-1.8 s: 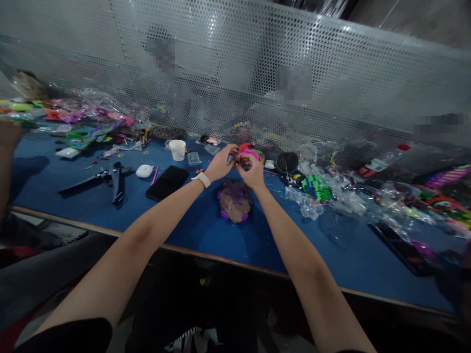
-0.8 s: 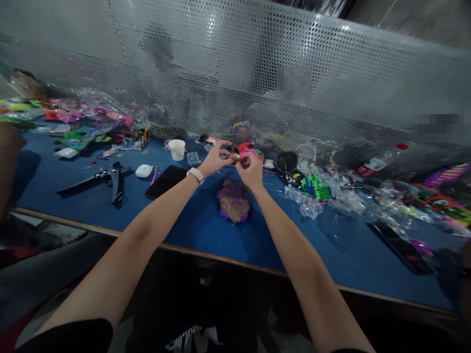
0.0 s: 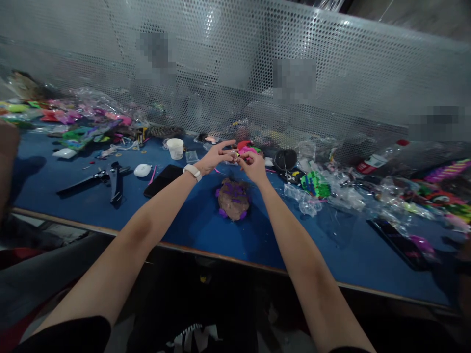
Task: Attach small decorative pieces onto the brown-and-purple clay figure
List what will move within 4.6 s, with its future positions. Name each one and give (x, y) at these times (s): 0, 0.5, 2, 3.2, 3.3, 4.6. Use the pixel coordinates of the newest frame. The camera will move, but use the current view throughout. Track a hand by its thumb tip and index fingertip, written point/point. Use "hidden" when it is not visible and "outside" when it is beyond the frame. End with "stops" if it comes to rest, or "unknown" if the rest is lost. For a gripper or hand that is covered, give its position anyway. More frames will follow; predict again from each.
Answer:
small brown clay piece: (237, 155) (241, 156) (241, 155) (243, 162) (243, 162) (231, 151)
left hand: (233, 160)/(238, 143) (238, 160)/(246, 144) (235, 141)/(245, 140) (242, 152)/(247, 150) (241, 153)/(246, 150) (218, 141)/(221, 137)
right hand: (236, 158)/(239, 161) (239, 157)/(240, 161) (241, 155)/(245, 153) (240, 163)/(244, 166) (239, 163)/(243, 166) (243, 153)/(244, 160)

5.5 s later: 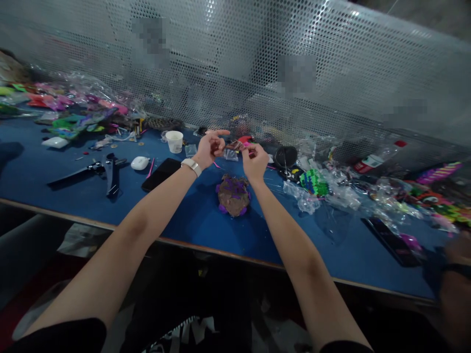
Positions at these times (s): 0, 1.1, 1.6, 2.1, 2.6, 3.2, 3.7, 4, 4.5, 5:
small brown clay piece: (234, 146) (248, 144) (238, 145) (238, 146) (241, 146) (241, 146) (241, 147) (241, 146) (240, 147) (235, 148)
left hand: (220, 138)/(227, 134) (221, 141)/(237, 130) (225, 142)/(240, 132) (232, 146)/(244, 137) (229, 142)/(242, 135) (237, 143)/(239, 137) (235, 136)/(240, 134) (234, 137)/(241, 136) (239, 138)/(243, 133) (235, 150)/(238, 142)
right hand: (244, 146)/(245, 151) (252, 140)/(250, 147) (241, 142)/(241, 148) (241, 144)/(242, 150) (249, 140)/(248, 149) (247, 142)/(247, 148) (247, 143)/(247, 148) (250, 142)/(249, 148) (241, 142)/(240, 148) (233, 144)/(241, 146)

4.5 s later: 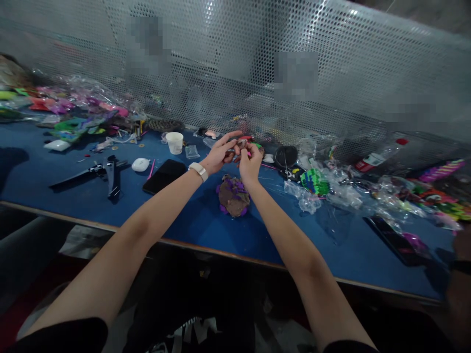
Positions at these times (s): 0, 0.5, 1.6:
small brown clay piece: (240, 147) (235, 149) (235, 161)
left hand: (239, 138)/(242, 134) (235, 150)/(238, 142) (232, 162)/(231, 164)
right hand: (241, 143)/(240, 148) (233, 145)/(241, 146) (234, 156)/(232, 171)

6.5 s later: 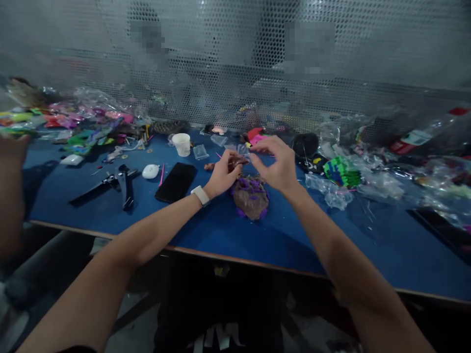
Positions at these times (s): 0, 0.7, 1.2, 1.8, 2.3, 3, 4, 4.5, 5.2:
small brown clay piece: (241, 162) (245, 164) (245, 162) (245, 168) (247, 170) (242, 167) (246, 165) stops
left hand: (246, 165)/(239, 160) (246, 165)/(243, 161) (245, 161)/(241, 158) (238, 170)/(244, 161) (242, 176)/(251, 166) (236, 168)/(241, 163) (242, 169)/(246, 159) (242, 166)/(243, 161) (246, 163)/(244, 164)
right hand: (245, 156)/(242, 151) (246, 169)/(243, 168) (247, 165)/(249, 167) (245, 169)/(249, 172) (247, 173)/(252, 174) (244, 173)/(242, 169) (248, 168)/(249, 167) (247, 165)/(253, 161) (251, 163)/(248, 165)

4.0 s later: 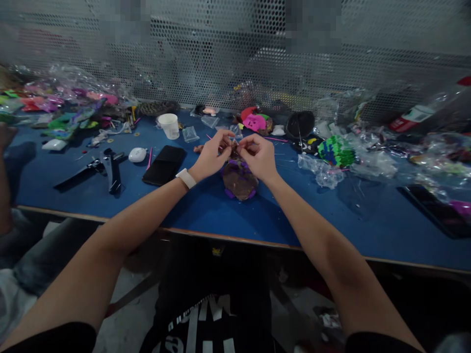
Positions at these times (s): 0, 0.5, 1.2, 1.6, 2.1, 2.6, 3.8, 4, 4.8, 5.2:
left hand: (231, 149)/(235, 138) (232, 145)/(233, 140) (234, 142)/(233, 143) (237, 142)/(229, 141) (238, 145)/(235, 141) (237, 144)/(236, 147) (233, 140)/(231, 146) (231, 137)/(230, 143) stops
right hand: (238, 148)/(239, 147) (235, 144)/(243, 140) (239, 141)/(237, 144) (239, 142)/(235, 144) (244, 138)/(242, 135) (238, 144)/(237, 144) (234, 145)/(236, 145) (235, 145)/(236, 143) (235, 150)/(229, 135) (234, 150)/(229, 134)

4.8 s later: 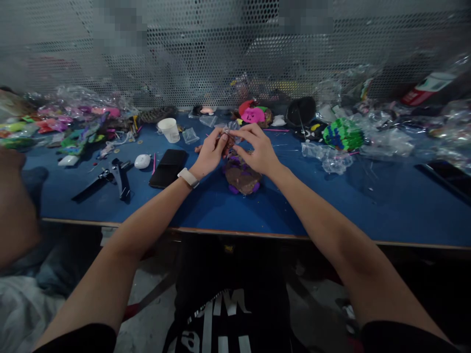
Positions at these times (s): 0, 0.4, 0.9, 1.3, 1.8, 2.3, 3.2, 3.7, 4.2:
right hand: (234, 147)/(227, 133) (234, 147)/(227, 131) (235, 144)/(231, 138) (235, 144)/(229, 135) (235, 143)/(234, 139) (234, 144)/(232, 138) (232, 146)/(229, 138) (234, 141)/(230, 133) (232, 146)/(228, 132)

